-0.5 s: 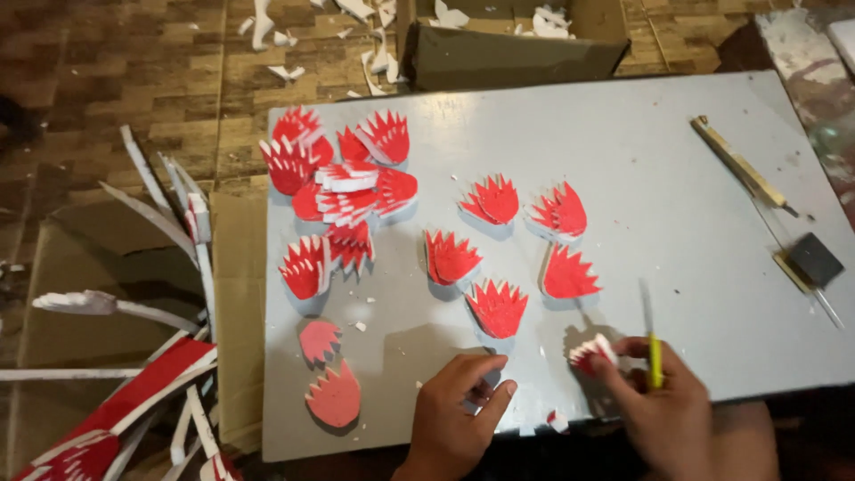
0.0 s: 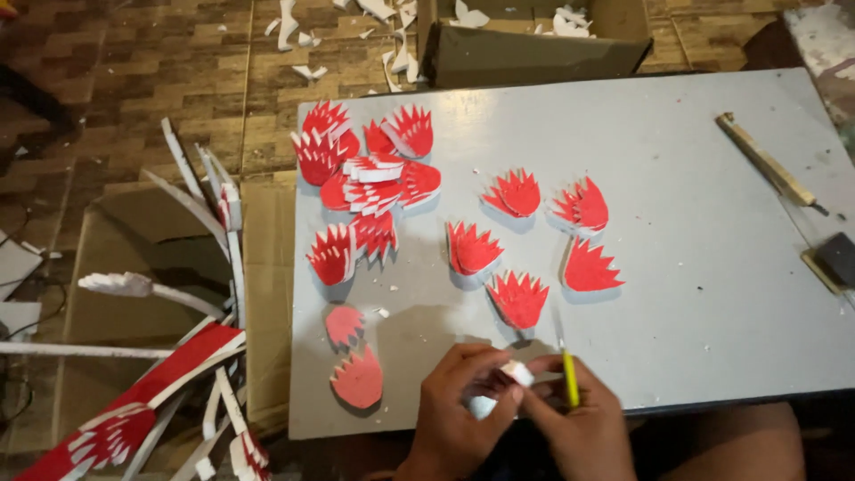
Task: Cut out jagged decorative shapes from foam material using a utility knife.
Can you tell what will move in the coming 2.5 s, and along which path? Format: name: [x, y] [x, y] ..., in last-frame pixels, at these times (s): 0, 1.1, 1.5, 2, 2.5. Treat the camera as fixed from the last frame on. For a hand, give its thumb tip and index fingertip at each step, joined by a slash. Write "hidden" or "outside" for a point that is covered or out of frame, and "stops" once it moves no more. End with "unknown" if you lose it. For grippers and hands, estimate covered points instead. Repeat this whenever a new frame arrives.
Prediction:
yellow utility knife: [569, 370] [560, 406] [528, 408] stops
small red and white jagged foam piece: [512, 375] [490, 358] [494, 348] stops
left hand: [514, 388]/[513, 358] [501, 368]/[495, 354] [501, 364]/[500, 360] stops
right hand: [514, 391]/[531, 371] [572, 431]/[549, 402] [539, 436]/[529, 394] [532, 435]/[522, 389] [536, 437]/[525, 388]

